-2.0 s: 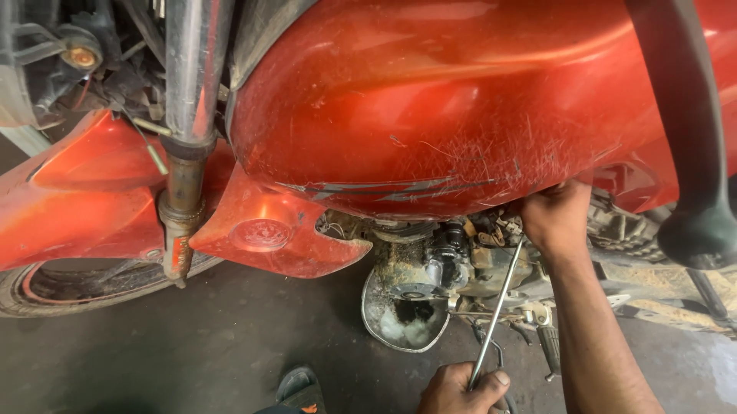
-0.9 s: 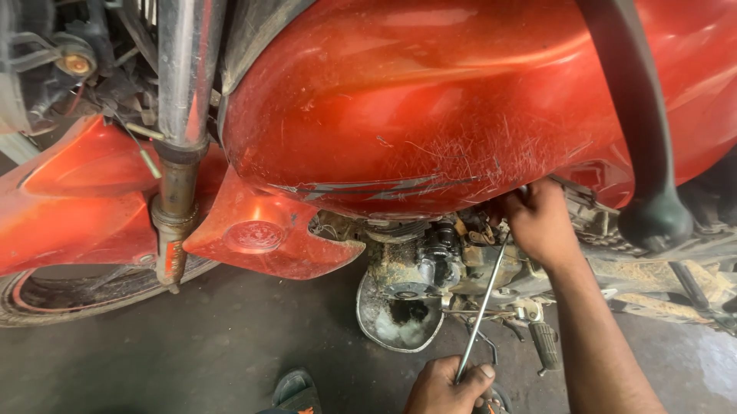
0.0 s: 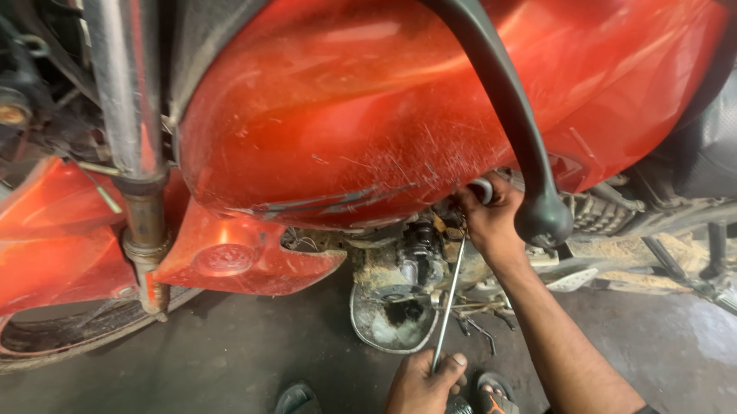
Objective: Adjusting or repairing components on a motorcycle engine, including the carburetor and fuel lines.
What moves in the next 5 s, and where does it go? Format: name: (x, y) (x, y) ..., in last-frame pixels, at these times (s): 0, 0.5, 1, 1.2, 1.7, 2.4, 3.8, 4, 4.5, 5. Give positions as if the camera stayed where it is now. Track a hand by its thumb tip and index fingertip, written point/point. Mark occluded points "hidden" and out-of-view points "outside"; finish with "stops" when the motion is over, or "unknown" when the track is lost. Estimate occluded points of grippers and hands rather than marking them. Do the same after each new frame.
long screwdriver with green handle: (444, 321) (443, 322) (431, 322) (428, 314) (422, 311) (432, 300) (437, 301) (439, 305) (437, 317) (451, 301)
left hand: (465, 360)/(459, 378) (459, 359)/(455, 377) (451, 351)/(451, 367) (443, 351)/(442, 360) (432, 347)/(431, 349) (425, 326)/(426, 313) (430, 330)/(436, 313) (432, 328)/(439, 310) (433, 320)/(442, 306) (445, 232)/(446, 212)
right hand: (457, 188)/(463, 192) (464, 207)/(467, 195) (457, 244)/(456, 243) (444, 259)/(467, 219) (439, 252)/(427, 255) (448, 234)/(442, 227) (449, 230)/(444, 228) (452, 226)/(448, 228) (455, 223)/(454, 222) (460, 225)/(448, 236)

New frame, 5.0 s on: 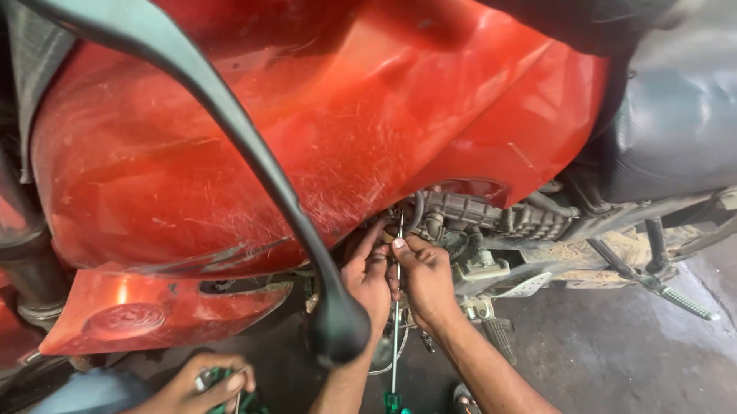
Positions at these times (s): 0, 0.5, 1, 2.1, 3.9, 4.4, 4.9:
long screwdriver with green handle: (396, 322) (393, 331) (395, 304) (419, 338) hidden hidden hidden
left hand: (383, 250)/(384, 227) (426, 241)/(413, 226) (336, 270)/(345, 267) (367, 235)/(364, 230) (384, 250)/(391, 235) (375, 213)/(379, 193) (391, 224)/(396, 198)
right hand: (398, 241)/(388, 253) (398, 251)/(387, 256) (395, 245)/(383, 254) (398, 253)/(390, 255) (402, 248)/(422, 215) (403, 240)/(410, 232) (433, 244)/(427, 228)

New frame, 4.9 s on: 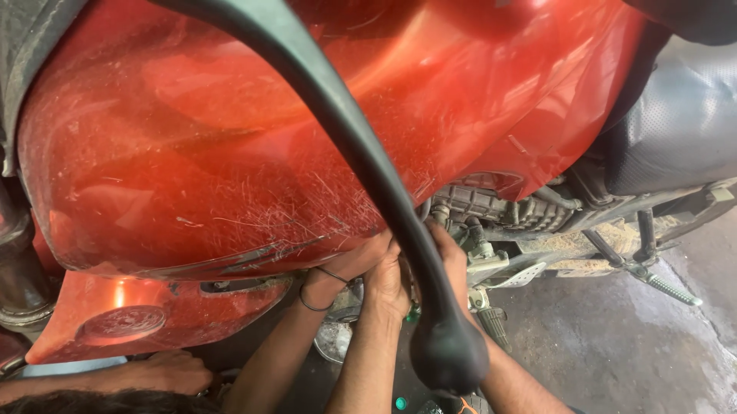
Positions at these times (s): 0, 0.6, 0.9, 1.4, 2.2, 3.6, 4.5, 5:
left hand: (395, 220)/(401, 191) (384, 226)/(376, 211) (388, 238)/(383, 228) (393, 220)/(395, 219) (400, 219)/(384, 211) (396, 202)/(395, 206) (397, 196)/(403, 203) (393, 202)/(396, 215)
right hand: (437, 240)/(432, 223) (419, 243)/(408, 233) (424, 242)/(410, 207) (413, 252)/(400, 210) (417, 244)/(404, 217) (422, 231)/(407, 204) (423, 230)/(406, 205) (414, 230)/(401, 217)

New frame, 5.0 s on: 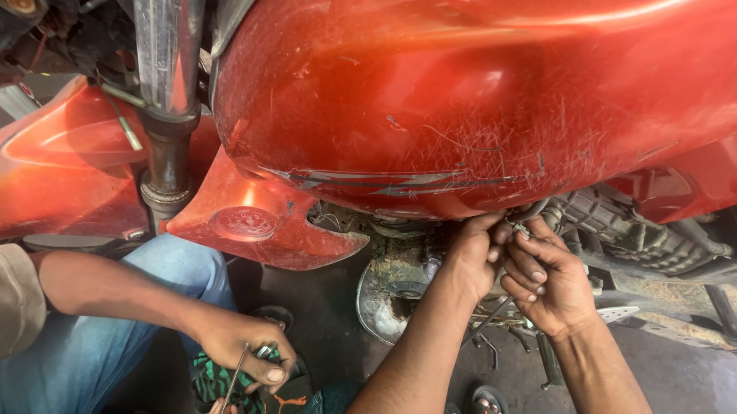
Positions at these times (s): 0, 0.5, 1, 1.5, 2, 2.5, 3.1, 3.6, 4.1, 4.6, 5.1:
long screwdriver with green handle: (488, 319) (487, 319) (486, 316) (487, 316) (491, 316) (488, 313) (490, 306) (493, 300) (487, 297) stops
left hand: (502, 204)/(502, 218) (512, 190)/(509, 210) (498, 190)/(500, 207) (499, 193)/(498, 206) (497, 187)/(500, 207) (491, 190)/(494, 207) (493, 197)/(496, 207) (491, 194)/(494, 203) (486, 193)/(493, 195) (481, 192)/(487, 194) (485, 188)/(484, 188)
right hand: (524, 235)/(514, 218) (528, 232)/(513, 218) (525, 232)/(509, 221) (522, 231)/(508, 218) (524, 233)/(508, 219) (520, 231)/(509, 210) (520, 230)/(506, 199) (517, 226)/(505, 200) (511, 227)/(497, 207) stops

